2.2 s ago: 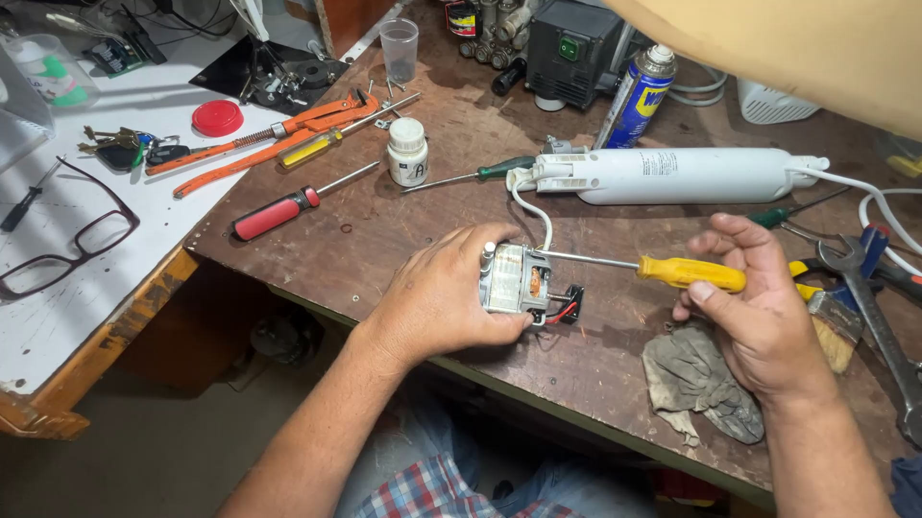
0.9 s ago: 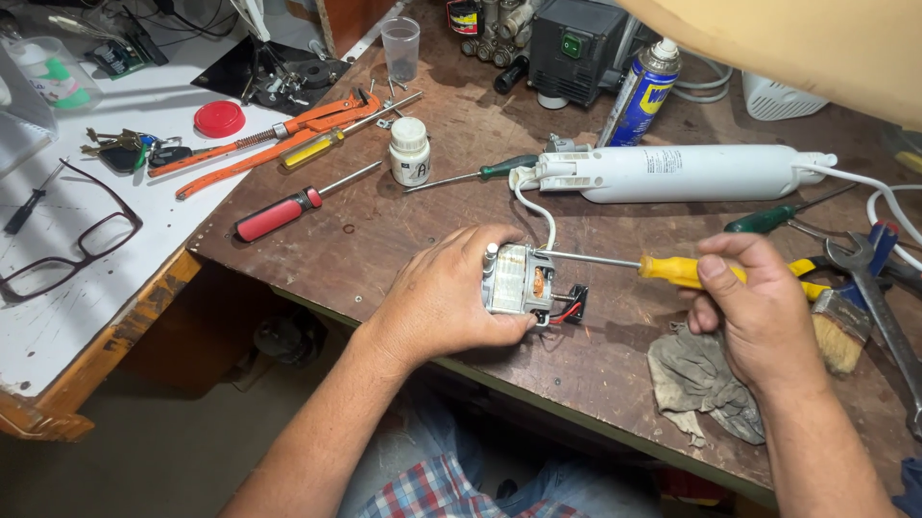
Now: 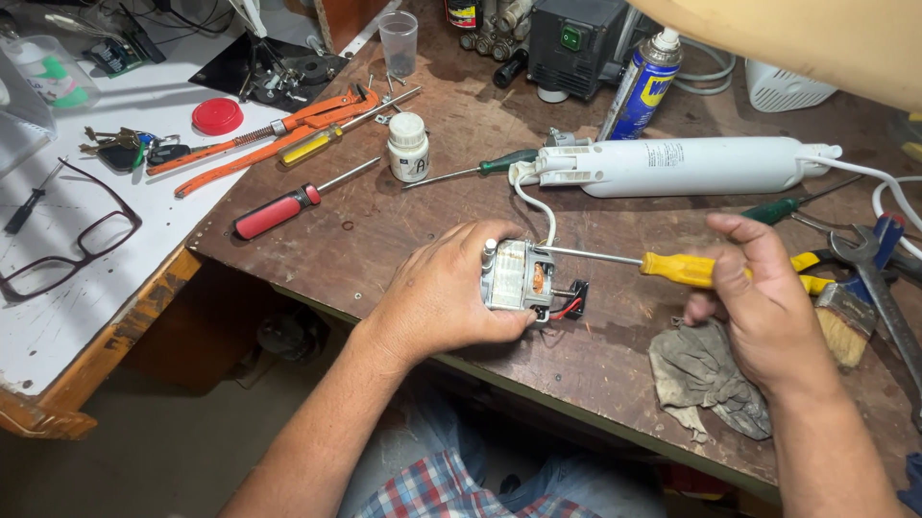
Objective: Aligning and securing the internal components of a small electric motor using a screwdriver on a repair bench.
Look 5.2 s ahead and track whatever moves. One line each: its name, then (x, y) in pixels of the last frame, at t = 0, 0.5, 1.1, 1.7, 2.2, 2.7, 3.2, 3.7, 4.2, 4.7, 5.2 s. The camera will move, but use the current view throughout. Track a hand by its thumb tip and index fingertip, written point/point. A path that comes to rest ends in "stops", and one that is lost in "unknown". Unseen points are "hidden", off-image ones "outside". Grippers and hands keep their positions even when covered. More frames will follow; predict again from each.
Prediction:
right hand: (722, 255)/(712, 227) (698, 290)/(717, 222) (726, 255)/(714, 229) (711, 263)/(724, 229) (719, 251)/(703, 241) (699, 289)/(716, 226) (710, 257)/(700, 243) (719, 252)/(697, 242) (665, 302)/(673, 266) (647, 277)/(652, 267) (640, 302)/(638, 267)

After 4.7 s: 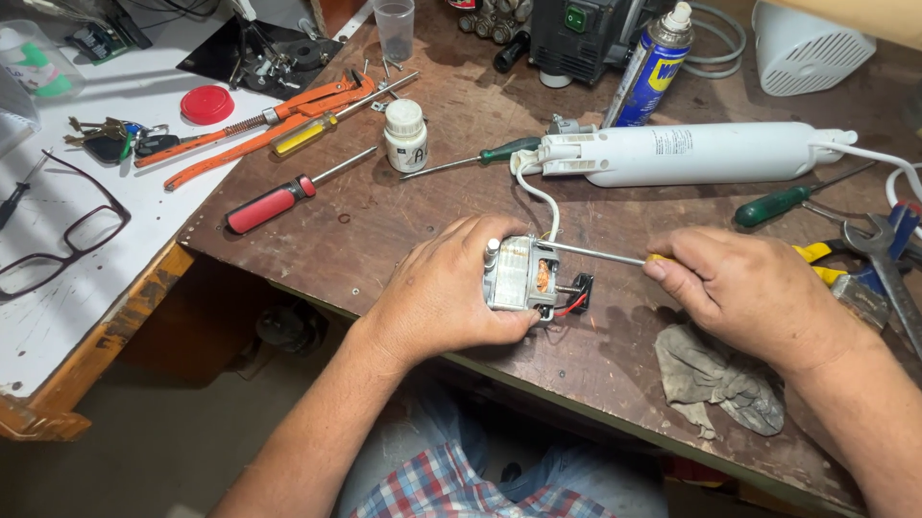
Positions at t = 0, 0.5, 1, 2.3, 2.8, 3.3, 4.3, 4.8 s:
yellow-handled screwdriver: (654, 263) (655, 270) (631, 257) (646, 243) (669, 242) (676, 247) stops
small metal electric motor: (520, 273) (519, 274) (520, 273) (518, 263) (518, 263) (518, 263) (518, 263) (518, 244)
long silver screw: hidden hidden hidden hidden hidden hidden (551, 368) (550, 301)
left hand: (525, 322)/(517, 235) (523, 321)/(520, 239) (526, 318)/(519, 237) (380, 232)/(381, 205) (375, 26)/(385, 23) (365, 10)/(374, 7) (499, 321)/(472, 269) (539, 242)/(510, 203)
right hand: (653, 269)/(659, 259) (646, 295)/(644, 259) (634, 263)/(609, 249) (645, 241)/(646, 216) (690, 202)/(692, 186) (691, 211)/(689, 190) (571, 377)/(572, 372) (572, 309)/(574, 301)

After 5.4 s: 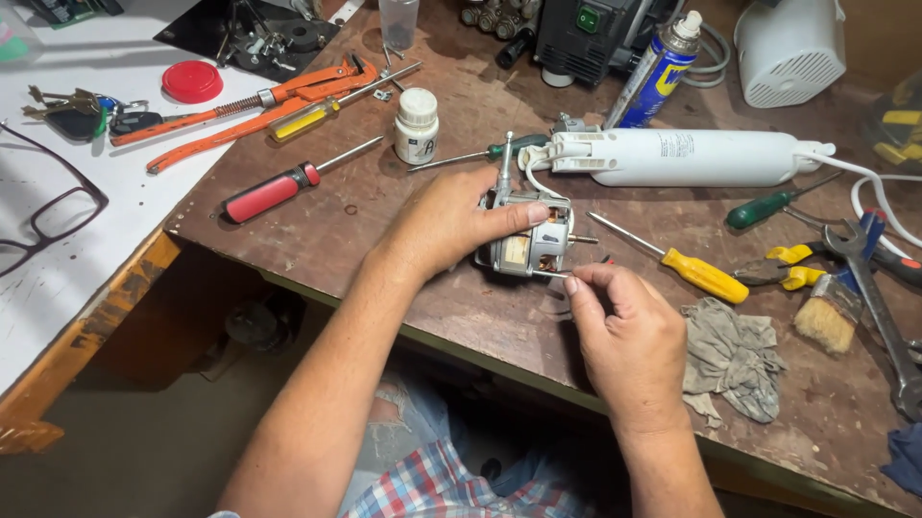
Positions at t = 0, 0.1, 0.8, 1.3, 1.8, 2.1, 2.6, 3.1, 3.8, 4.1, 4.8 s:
left hand: (559, 209)/(522, 202) (553, 208)/(523, 196) (539, 211)/(515, 194) (544, 211)/(513, 195) (540, 218)/(511, 195) (542, 221)/(511, 195) (541, 225)/(512, 198) (544, 225)/(514, 196) (543, 227)/(514, 196) (544, 229)/(513, 196) (535, 223)/(493, 210)
right hand: (572, 282)/(576, 277) (572, 284)/(575, 279) (559, 276)/(560, 270) (547, 280)/(546, 268) (546, 278)/(546, 271) (559, 266)/(549, 284) (553, 282)/(547, 299) (552, 277)/(536, 307) (548, 287)/(540, 301) (547, 287)/(542, 305) (698, 282)/(718, 261)

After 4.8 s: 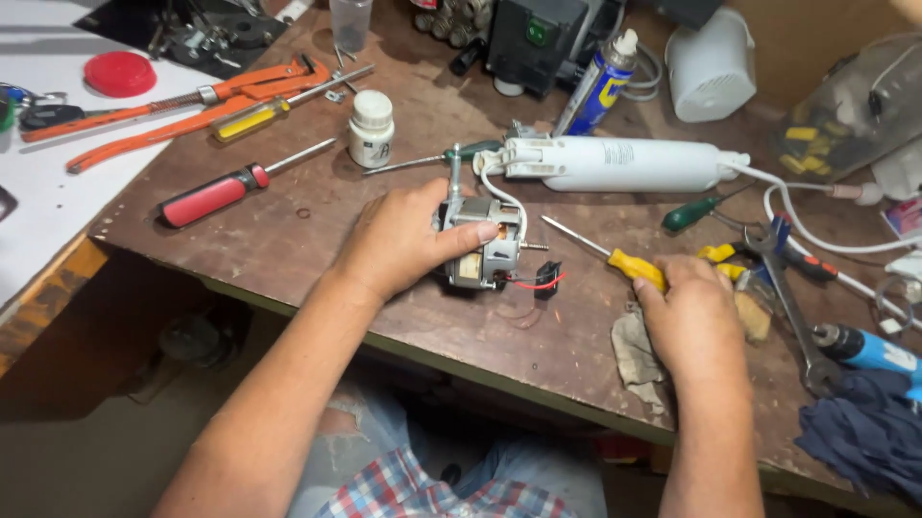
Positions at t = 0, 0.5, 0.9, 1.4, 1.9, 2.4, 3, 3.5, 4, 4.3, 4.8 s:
yellow-handled screwdriver: (618, 259) (710, 239) (621, 306) (618, 301) stops
left hand: (491, 229)/(451, 216) (484, 222)/(469, 199) stops
right hand: (641, 283)/(657, 263) (757, 268)/(802, 255) (675, 323)/(701, 299) (672, 316)/(702, 295) (670, 329)/(709, 313) (674, 327)/(712, 309) (674, 324)/(706, 306) (667, 329)/(691, 301) (666, 328)/(688, 306) stops

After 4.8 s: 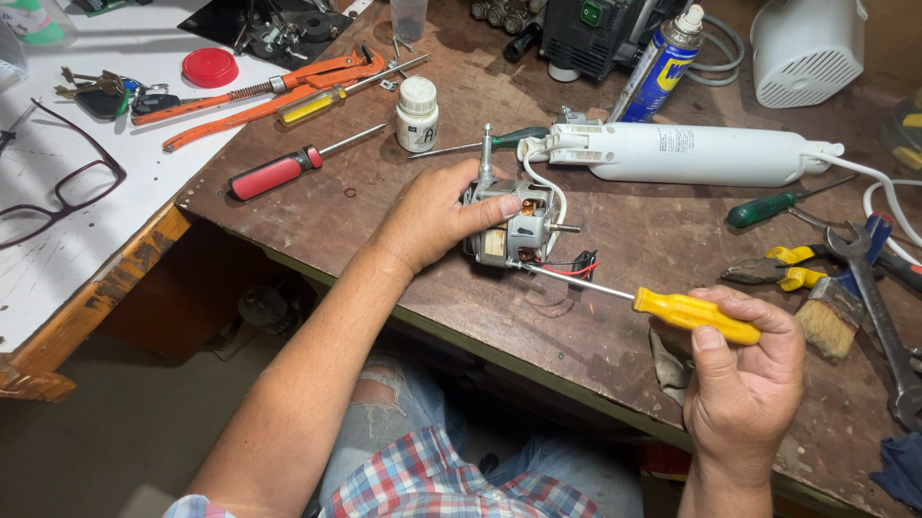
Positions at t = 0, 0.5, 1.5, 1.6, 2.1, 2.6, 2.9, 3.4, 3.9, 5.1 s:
right hand: (702, 330)/(731, 312) (703, 332)/(734, 314) (708, 326)/(720, 268) (712, 302)/(728, 268) (729, 287)/(744, 261) (712, 291)/(740, 245) (722, 288)/(757, 251) (722, 288)/(751, 254) (710, 332)/(747, 262) (724, 294)/(731, 269)

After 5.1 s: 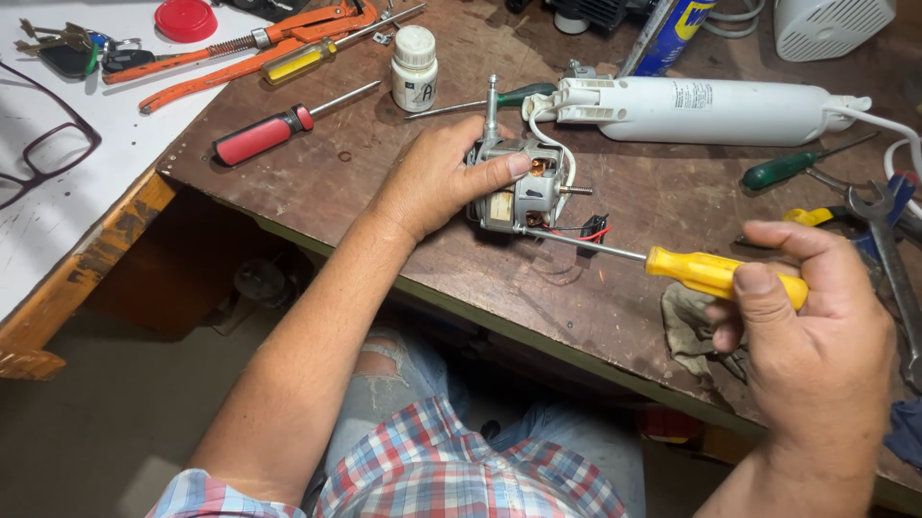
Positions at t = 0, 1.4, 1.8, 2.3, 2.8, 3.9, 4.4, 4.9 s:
right hand: (746, 258)/(753, 231) (741, 255)/(761, 220) (736, 258)/(766, 221) (743, 274)/(760, 223) (709, 303)/(762, 226) (735, 260)/(757, 218) (708, 304)/(766, 220) (720, 280)/(772, 218)

